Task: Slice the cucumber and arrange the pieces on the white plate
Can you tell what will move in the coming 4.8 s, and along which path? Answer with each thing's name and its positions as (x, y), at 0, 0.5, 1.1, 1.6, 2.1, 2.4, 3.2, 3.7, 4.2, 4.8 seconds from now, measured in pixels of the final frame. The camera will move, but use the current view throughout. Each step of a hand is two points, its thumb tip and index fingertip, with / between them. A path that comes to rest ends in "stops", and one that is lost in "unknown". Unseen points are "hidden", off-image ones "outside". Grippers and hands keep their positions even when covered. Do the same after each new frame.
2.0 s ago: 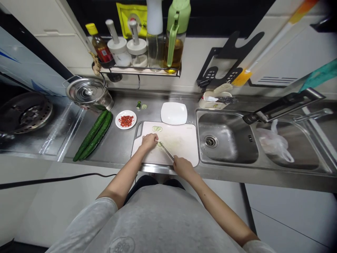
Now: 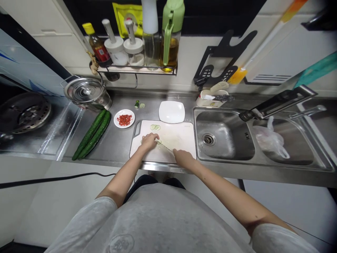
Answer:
cleaver with black handle: (168, 149) (173, 153) (175, 155) (175, 155) (175, 155) (175, 154) (180, 148) (179, 148) (170, 151) (167, 149)
thin cucumber slice: (158, 143) (159, 142) (159, 143) (145, 142) stops
thin cucumber slice: (157, 128) (157, 128) (157, 128) (157, 128) (157, 128) (157, 128) (158, 126) (161, 137) (159, 141) (159, 140)
left hand: (156, 142)/(158, 139) (156, 141)/(158, 139) (157, 142)/(158, 141) (145, 142)/(143, 140) (140, 140)/(142, 138) (141, 140)/(142, 139) (158, 126)/(161, 124) (158, 135)/(159, 134) (156, 137)/(157, 137) (156, 138)/(158, 138)
right hand: (179, 157)/(176, 155) (184, 162)/(180, 160) (185, 163)/(182, 162) (183, 163)/(181, 162) (184, 163)/(181, 162) (184, 163)/(181, 162) (184, 155)/(184, 154) (184, 155)/(183, 155) (176, 159)/(175, 160) (173, 158)/(172, 158)

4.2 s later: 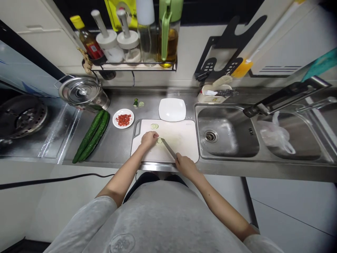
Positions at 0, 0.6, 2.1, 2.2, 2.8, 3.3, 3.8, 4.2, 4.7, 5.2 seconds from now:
cleaver with black handle: (171, 151) (168, 149) (170, 153) (171, 154) (175, 155) (182, 153) (181, 152) (181, 152) (183, 151) (185, 151)
thin cucumber slice: (160, 141) (159, 140) (160, 141) (160, 141) (160, 139) (162, 141) (144, 141) (145, 141) hidden hidden
left hand: (156, 137)/(158, 137) (157, 138)/(158, 137) (156, 138)/(159, 138) (156, 138)/(159, 138) (160, 139)/(159, 137) (160, 141)/(161, 139) (143, 140)/(142, 139) (142, 141)/(141, 140) (151, 126)/(152, 123) (155, 125)/(158, 124)
right hand: (178, 159)/(177, 160) (175, 159)/(174, 158) (178, 163)/(175, 160) (179, 164)/(176, 161) (182, 165)/(180, 164) (183, 158)/(182, 159) (183, 157)/(182, 159) (183, 157)/(182, 158) (185, 157)/(184, 156) (187, 158)/(186, 159)

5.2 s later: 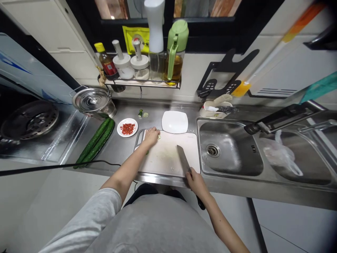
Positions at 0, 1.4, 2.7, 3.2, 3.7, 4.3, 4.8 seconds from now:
cleaver with black handle: (185, 164) (171, 161) (172, 162) (176, 167) stops
thin cucumber slice: (158, 136) (163, 150) (162, 150) (163, 151) (152, 152) (143, 152) (144, 151)
left hand: (157, 135)/(160, 135) (159, 147)/(160, 148) (159, 147)/(161, 148) (160, 150)/(161, 148) (153, 151)/(151, 149) (143, 151)/(142, 150) (151, 136)/(153, 133)
right hand: (188, 172)/(186, 173) (178, 170)/(177, 169) (180, 172)/(178, 170) (185, 178)/(183, 176) stops

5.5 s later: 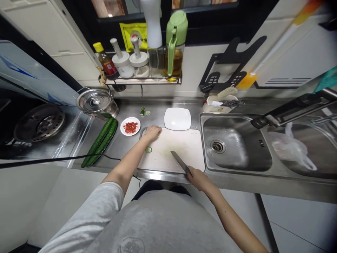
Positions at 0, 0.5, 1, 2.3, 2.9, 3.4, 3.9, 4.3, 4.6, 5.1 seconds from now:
cleaver with black handle: (182, 164) (182, 165) (177, 161) (173, 160) (175, 163) (178, 168) (203, 154) (201, 151) (200, 149) (198, 148)
thin cucumber slice: (158, 134) (167, 147) (165, 148) (166, 149) (166, 149) (167, 149) (167, 149) (168, 148) (168, 148) (162, 148)
left hand: (158, 134)/(160, 134) (164, 144)/(164, 142) (163, 146)/(163, 145) (163, 146)/(163, 145) (163, 146)/(163, 145) (163, 146)/(163, 146) (165, 147)/(164, 146) (165, 147)/(164, 146) (166, 148)/(164, 146) (161, 147)/(160, 146)
right hand: (190, 173)/(188, 174) (189, 173)/(187, 174) (184, 169)/(183, 169) (179, 170)/(177, 168) (182, 174)/(180, 171) (186, 179)/(185, 178) (203, 152)/(204, 153) (200, 151)/(206, 147) (200, 150)/(205, 149) (199, 149)/(205, 145)

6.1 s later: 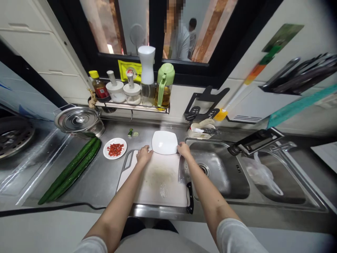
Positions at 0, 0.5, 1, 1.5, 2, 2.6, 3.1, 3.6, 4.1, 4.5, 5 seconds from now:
white square plate: (165, 143) (165, 142) (162, 154) (159, 174) stops
thin cucumber slice: hidden hidden hidden (132, 176) (132, 176) (132, 176) (133, 176) (136, 178) (144, 179) (149, 177) (154, 175)
left hand: (151, 151)/(149, 147) (152, 147)/(153, 145) (146, 160)/(147, 157) (140, 181)/(142, 177) (140, 183)/(142, 178) (139, 181)/(140, 179) (131, 178)/(131, 175) (135, 179)/(134, 178) (145, 180)/(141, 177) (148, 174)/(150, 181) (155, 173)/(151, 176)
right hand: (179, 146)/(179, 143) (178, 146)/(177, 145) (178, 158)/(177, 157) (176, 179)/(176, 178) (175, 180)/(175, 179) (175, 179)/(174, 178) (171, 175)/(170, 171) (162, 178)/(161, 175) (148, 178)/(147, 181) (152, 178)/(150, 180) (157, 176)/(155, 176)

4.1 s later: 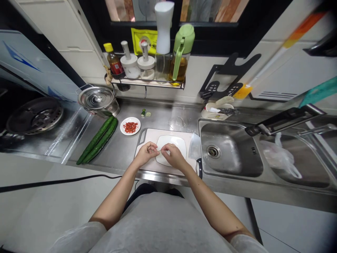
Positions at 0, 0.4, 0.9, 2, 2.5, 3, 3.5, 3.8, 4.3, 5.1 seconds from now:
thin cucumber slice: (159, 150) (164, 149) (168, 148) (171, 140) stops
left hand: (160, 151)/(156, 149) (163, 147)/(164, 153) (169, 146)/(165, 150) (170, 140)/(168, 139) (170, 140)/(168, 139) (170, 140)/(168, 139) (169, 140)/(168, 139) (160, 137)/(159, 136) (144, 148)/(142, 147) (146, 150)/(144, 153)
right hand: (163, 150)/(162, 152) (166, 150)/(164, 151) (170, 149)/(169, 150) (173, 140)/(173, 142) (173, 141)/(173, 142) (173, 141)/(173, 142) (173, 142)/(173, 142) (176, 140)/(175, 140) (176, 138)/(175, 139) (182, 156)/(181, 158)

